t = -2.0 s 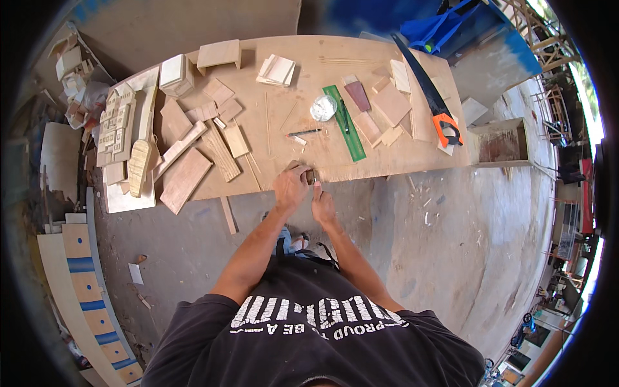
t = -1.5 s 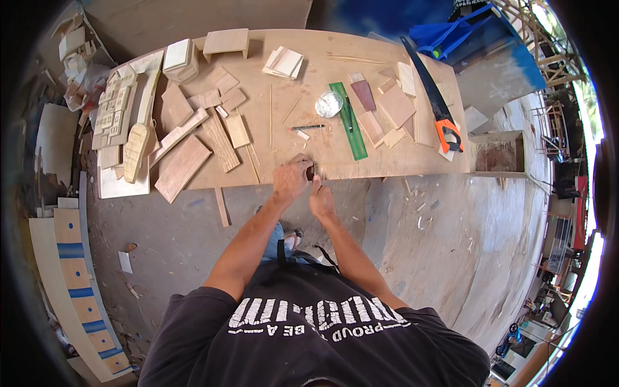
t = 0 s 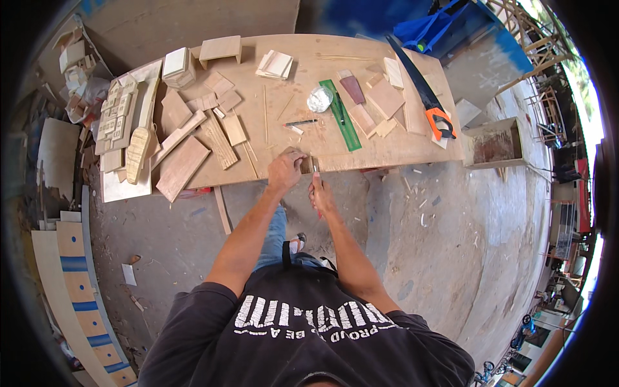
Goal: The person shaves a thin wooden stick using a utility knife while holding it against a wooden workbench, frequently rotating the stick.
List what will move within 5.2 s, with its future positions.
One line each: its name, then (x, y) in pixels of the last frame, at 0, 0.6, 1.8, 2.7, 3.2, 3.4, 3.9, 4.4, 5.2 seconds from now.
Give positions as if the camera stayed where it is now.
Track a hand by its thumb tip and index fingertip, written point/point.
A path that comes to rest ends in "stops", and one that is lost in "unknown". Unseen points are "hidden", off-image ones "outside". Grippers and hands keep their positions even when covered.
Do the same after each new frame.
red utility knife: (316, 178) (314, 179) (326, 157) (318, 162) (324, 173) (317, 181) (313, 180) (313, 175) (310, 181)
thin wooden stick: (325, 156) (323, 157) (316, 161) (311, 164) (333, 161) (329, 161) (328, 159) (327, 153) (325, 166)
left hand: (299, 161)/(303, 157) (301, 160)/(301, 157) (301, 162)/(300, 160) (304, 163)/(301, 161) (299, 166)/(301, 165) (301, 164)/(303, 165) (300, 166)/(300, 167) (299, 171)/(300, 168) (296, 173)/(299, 170)
right hand: (317, 172)/(310, 191) (314, 172)/(308, 193) (321, 158)/(329, 156) (313, 163)/(321, 166) (325, 171)/(319, 181) (315, 178)/(313, 186) (312, 177)/(311, 186) (310, 173)/(311, 183) (310, 178)/(305, 194)

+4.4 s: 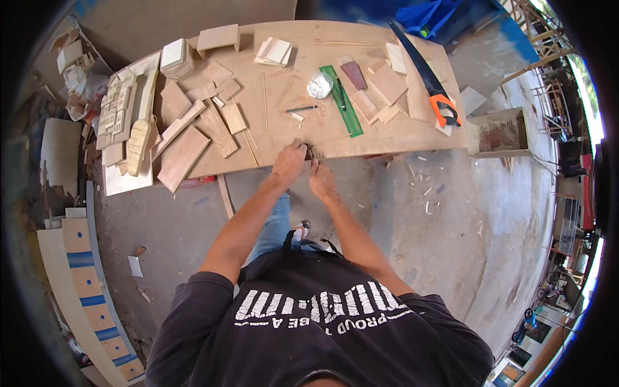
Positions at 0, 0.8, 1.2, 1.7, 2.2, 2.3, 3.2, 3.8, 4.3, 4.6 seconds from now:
red utility knife: (314, 164) (311, 170) (311, 169) (312, 167) (314, 170) (313, 169) (317, 161) (326, 152) (337, 140) (338, 144)
thin wooden stick: (328, 141) (326, 155) (325, 154) (329, 149) (329, 151) (328, 150) (327, 147) (326, 145) (340, 133) (331, 130)
short wooden stick piece: hidden hidden hidden hidden hidden hidden hidden (299, 161) (292, 155) (279, 155)
left hand: (299, 160)/(301, 157) (297, 162)/(300, 159) (297, 165)/(304, 159) (298, 157)/(301, 153) (298, 156)/(302, 154) (297, 156)/(302, 153) (296, 158)/(299, 152) (302, 160)/(301, 158) (295, 158)/(299, 157) (278, 155)/(279, 154)
right hand: (311, 162)/(312, 172) (311, 167)/(306, 183) (311, 166)/(309, 183) (313, 161)/(310, 181) (314, 165)/(313, 185) (312, 165)/(310, 183) (314, 156)/(309, 175) (314, 153)/(316, 156) (322, 142)/(323, 146) (325, 147)/(326, 153)

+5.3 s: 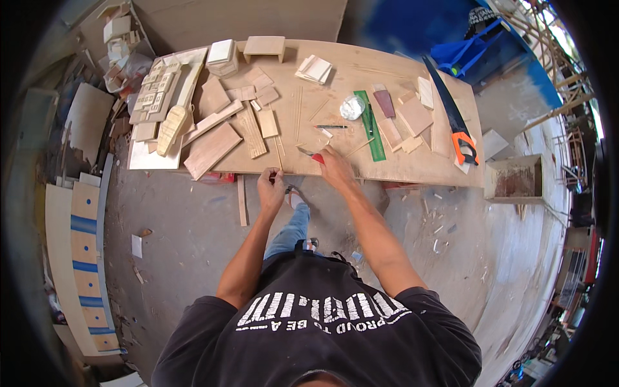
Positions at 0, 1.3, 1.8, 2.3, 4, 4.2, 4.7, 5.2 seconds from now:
red utility knife: (316, 158) (322, 139) (309, 150) (307, 147) (309, 151) (309, 151) (312, 141) (347, 144)
short wooden stick piece: (278, 173) (296, 144) (291, 147) (291, 152) (292, 150) (291, 151) (294, 149) (296, 148)
left hand: (280, 171)/(280, 172) (297, 151)/(297, 145) (294, 152)/(294, 148) (297, 155)/(297, 152) (300, 159)/(300, 154) stops
right hand: (321, 161)/(320, 157) (319, 144)/(319, 137) (310, 155)/(310, 150) (309, 152)/(308, 147) (309, 155)/(309, 150) (310, 156)/(309, 150) (310, 145)/(311, 143) (346, 146)/(346, 142)

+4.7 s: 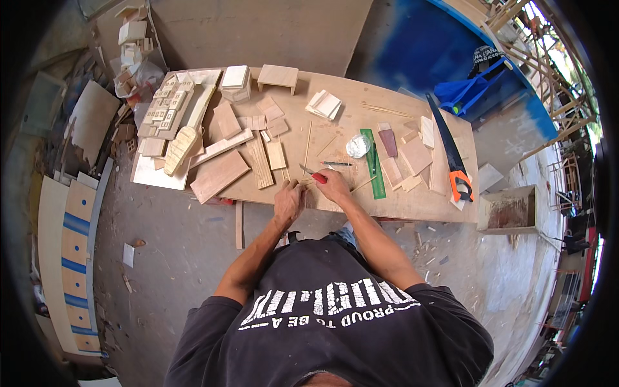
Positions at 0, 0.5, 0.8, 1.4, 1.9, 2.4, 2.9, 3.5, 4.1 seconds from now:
red utility knife: (317, 176) (351, 181) (361, 192) (337, 204) (340, 188) (326, 193) stops
thin wooden stick: (363, 184) (372, 187) (377, 189) (330, 209) (329, 200) (322, 200) (320, 203) (321, 204) hidden
left hand: (305, 192)/(304, 190) (304, 195)/(303, 192) (307, 201)/(308, 199) (321, 206)/(322, 206) (314, 200)/(313, 197) (322, 201)/(321, 196) (321, 202)/(317, 200) (323, 201)/(318, 199) (316, 214)/(311, 216)
right hand: (315, 180)/(316, 177) (349, 183)/(350, 179) (362, 194)/(360, 189) (335, 207)/(336, 202) (336, 192)/(338, 187) (327, 196)/(328, 192) stops

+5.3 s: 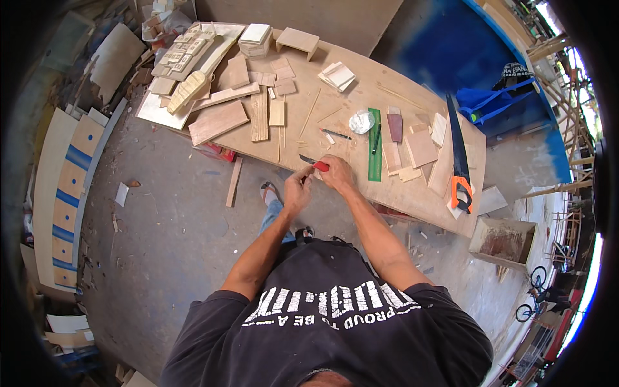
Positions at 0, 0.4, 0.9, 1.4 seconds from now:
red utility knife: (318, 164) (322, 164) (323, 165) (326, 185)
thin wooden stick: (310, 172) (312, 167) (318, 165) (338, 171)
right hand: (321, 168)/(321, 165) (322, 168)/(323, 165) (321, 170)/(323, 165) (328, 177)/(317, 191)

